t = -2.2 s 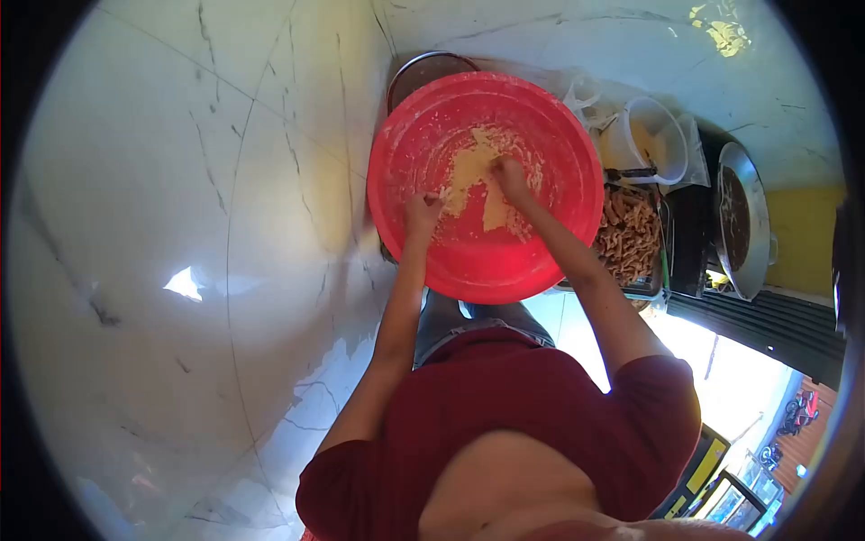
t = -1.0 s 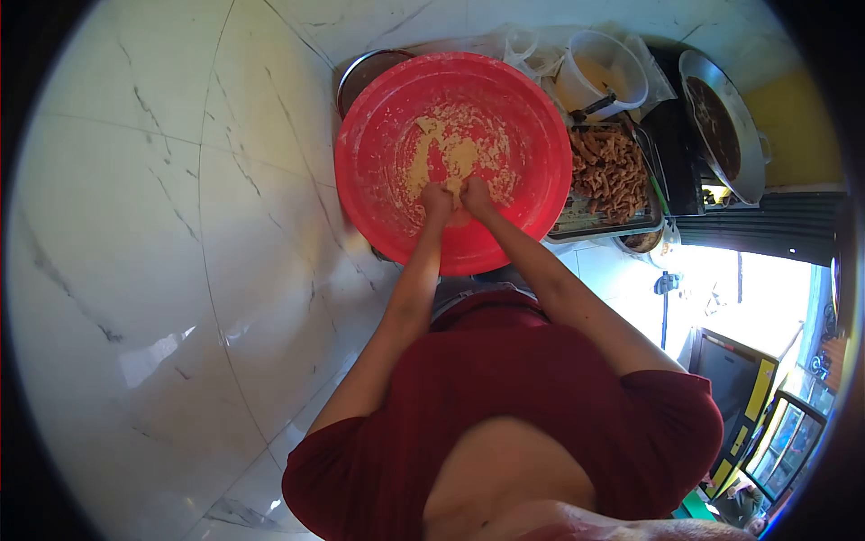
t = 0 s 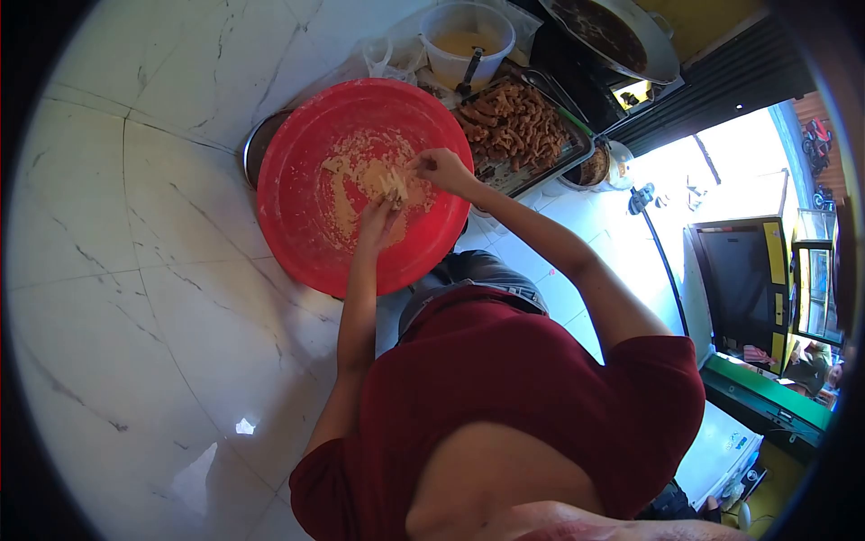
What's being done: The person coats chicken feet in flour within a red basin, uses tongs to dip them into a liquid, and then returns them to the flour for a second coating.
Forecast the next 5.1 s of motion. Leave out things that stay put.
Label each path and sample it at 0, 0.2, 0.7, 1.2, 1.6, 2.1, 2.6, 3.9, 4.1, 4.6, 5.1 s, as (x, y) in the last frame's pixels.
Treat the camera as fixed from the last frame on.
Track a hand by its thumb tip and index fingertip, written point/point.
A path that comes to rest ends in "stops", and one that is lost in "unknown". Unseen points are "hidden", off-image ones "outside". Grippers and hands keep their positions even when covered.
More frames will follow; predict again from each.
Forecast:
flour-coated chicken foot: (393, 185) (375, 191) (365, 185) (391, 191) (386, 195) (383, 195) (382, 204) (333, 205) (353, 238) (359, 240) (347, 225)
left hand: (390, 191)/(397, 193) (371, 200)/(376, 197) (366, 190)/(371, 184) (400, 197)/(401, 188) (392, 199)/(398, 190) (392, 208)/(402, 214) (390, 214)/(401, 220) (328, 261)/(340, 256) stops
right hand: (413, 173)/(413, 167) (415, 176)/(417, 166) (386, 185)/(385, 179) (387, 181)/(390, 192) (380, 188)/(381, 194) (380, 184)/(382, 194) (379, 191)/(385, 203) (332, 207)/(335, 210) (353, 230)/(357, 230) (359, 231)/(363, 229) (348, 218)/(349, 221)

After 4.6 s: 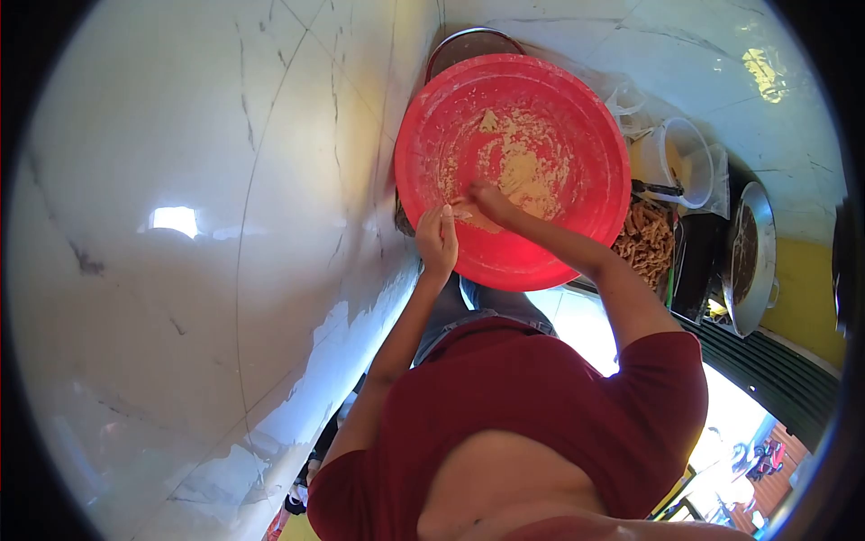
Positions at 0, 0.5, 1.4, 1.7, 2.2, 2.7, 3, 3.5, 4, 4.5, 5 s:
flour-coated chicken foot: (462, 199) (467, 179) (526, 147) (524, 140) (498, 191) (535, 165) (500, 209) (522, 213) (499, 213) (532, 200) (522, 199)
left hand: (446, 209)/(457, 215) (448, 209)/(462, 217) (451, 209)/(462, 219) (450, 209)/(463, 219) (493, 209)/(486, 204) (506, 217)/(497, 202) (476, 210)/(469, 198) (470, 214)/(467, 204) (501, 232)/(495, 223) (500, 219)/(485, 211) (515, 212)/(511, 210)
right hand: (471, 193)/(473, 194) (473, 175)/(471, 178) (528, 150)/(525, 151) (529, 143)/(530, 139) (507, 185)/(510, 187) (537, 166)/(538, 166) (506, 211)/(509, 209) (527, 205)/(527, 207) (506, 215)/(506, 215) (534, 201)/(531, 199) (528, 195)/(516, 208)

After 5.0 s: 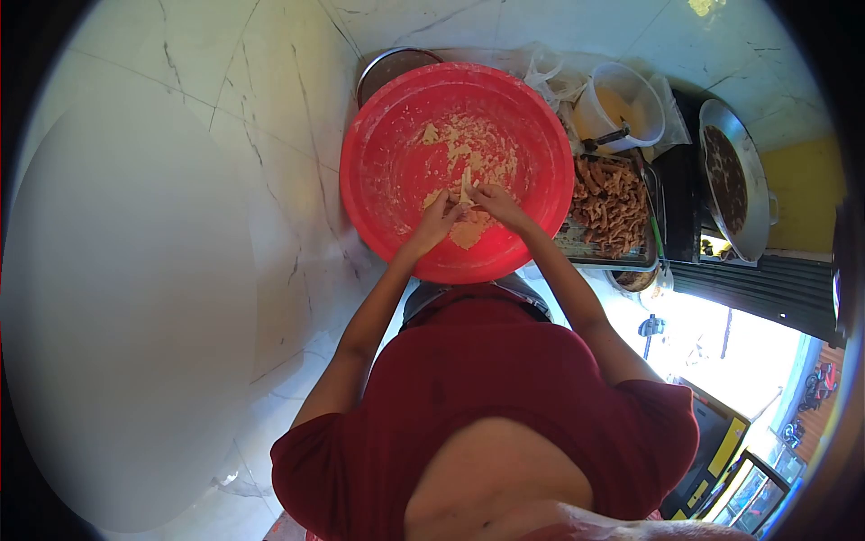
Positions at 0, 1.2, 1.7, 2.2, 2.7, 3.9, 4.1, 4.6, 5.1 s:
flour-coated chicken foot: (465, 189) (457, 194) (457, 201) (457, 198) (456, 197) (434, 207) (432, 208) (454, 180) (453, 183)
left hand: (462, 203)/(458, 202) (458, 209)/(460, 206) (452, 202)/(455, 214) (449, 198)/(454, 211) (445, 194)/(456, 197) (397, 209)/(391, 197) (396, 211)/(392, 200) (422, 209)/(415, 195) (447, 180)/(457, 177)
right hand: (468, 183)/(464, 200) (463, 183)/(450, 193) (463, 180)/(449, 189) (466, 180)/(449, 189) (465, 184)/(451, 182) (450, 217)/(450, 214) (448, 219)/(447, 215) (464, 190)/(462, 189) (468, 199)/(458, 190)

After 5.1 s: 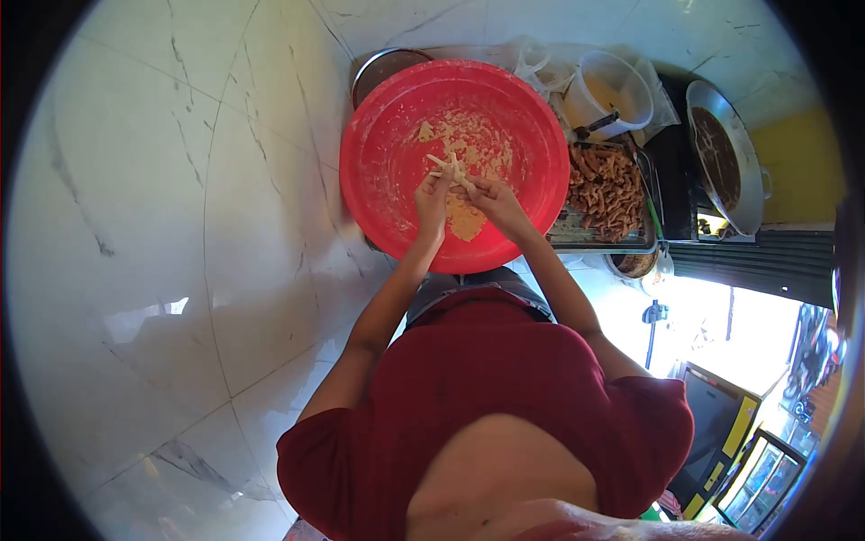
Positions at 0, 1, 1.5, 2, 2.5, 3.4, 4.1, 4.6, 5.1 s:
flour-coated chicken foot: (453, 172) (427, 189) (407, 146) stops
flour-coated chicken foot: hidden hidden (464, 203) (453, 185) (453, 157) (459, 216) (439, 238) (438, 210) (436, 217)
left hand: (447, 170)/(456, 167) (411, 187)/(396, 175) (397, 197)/(391, 189) (399, 199)/(393, 193) (400, 200)/(394, 194) (400, 199)/(395, 194) (403, 199)/(398, 194) (416, 191)/(413, 184) (405, 201)/(403, 192)
right hand: (468, 187)/(458, 180) (443, 190)/(435, 193) (468, 205)/(473, 195) (457, 189)/(456, 177) (458, 162)/(455, 155) (469, 223)/(466, 224) (438, 244)/(444, 243) (443, 217)/(441, 213) (435, 220)/(432, 223)

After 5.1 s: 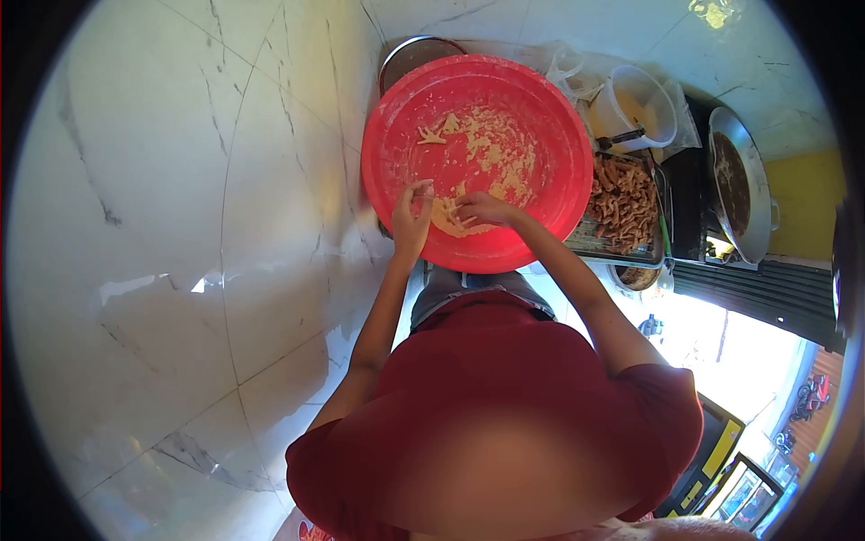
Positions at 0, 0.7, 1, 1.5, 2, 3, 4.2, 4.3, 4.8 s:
flour-coated chicken foot: (456, 211) (478, 191) (482, 193) (483, 203) (476, 200) (457, 183) (456, 195) (449, 191) (437, 205)
left hand: (430, 192)/(428, 183) (481, 202)/(484, 201) (491, 201)/(493, 196) (482, 196)/(485, 201) (476, 182)/(484, 201) (465, 173)/(470, 174) (455, 180)/(455, 171) (450, 181)/(442, 165) (425, 194)/(418, 180)
right hand: (455, 214)/(451, 217) (489, 184)/(478, 187) (492, 186)/(484, 191) (495, 187)/(487, 196) (491, 190)/(489, 196) (469, 212)/(470, 206) (457, 208)/(453, 200) (457, 201)/(457, 196) (446, 202)/(442, 200)

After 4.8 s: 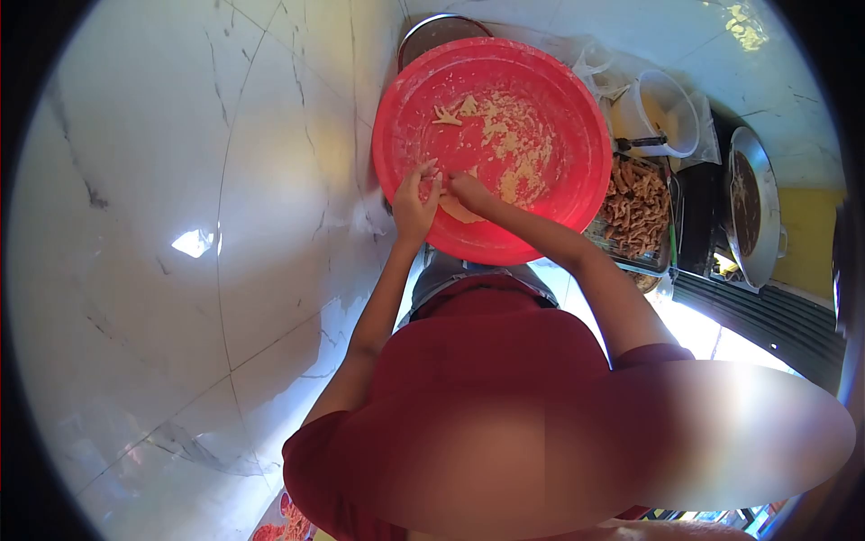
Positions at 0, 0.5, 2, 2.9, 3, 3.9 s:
flour-coated chicken foot: (446, 187) (461, 208) (476, 170) (465, 111) stops
black-handled metal tongs: (642, 142) (642, 142) (642, 142) (642, 142) (642, 142) (661, 142)
left hand: (438, 178)/(432, 162) (442, 180)/(439, 167) (480, 192)/(482, 191) (445, 186)/(439, 176) (447, 187)/(440, 177) (648, 189)/(646, 184)
right hand: (456, 185)/(453, 183) (465, 221)/(465, 222) (487, 166)/(478, 162) (471, 192)/(467, 183) (479, 180)/(475, 169) (648, 146)/(668, 133)

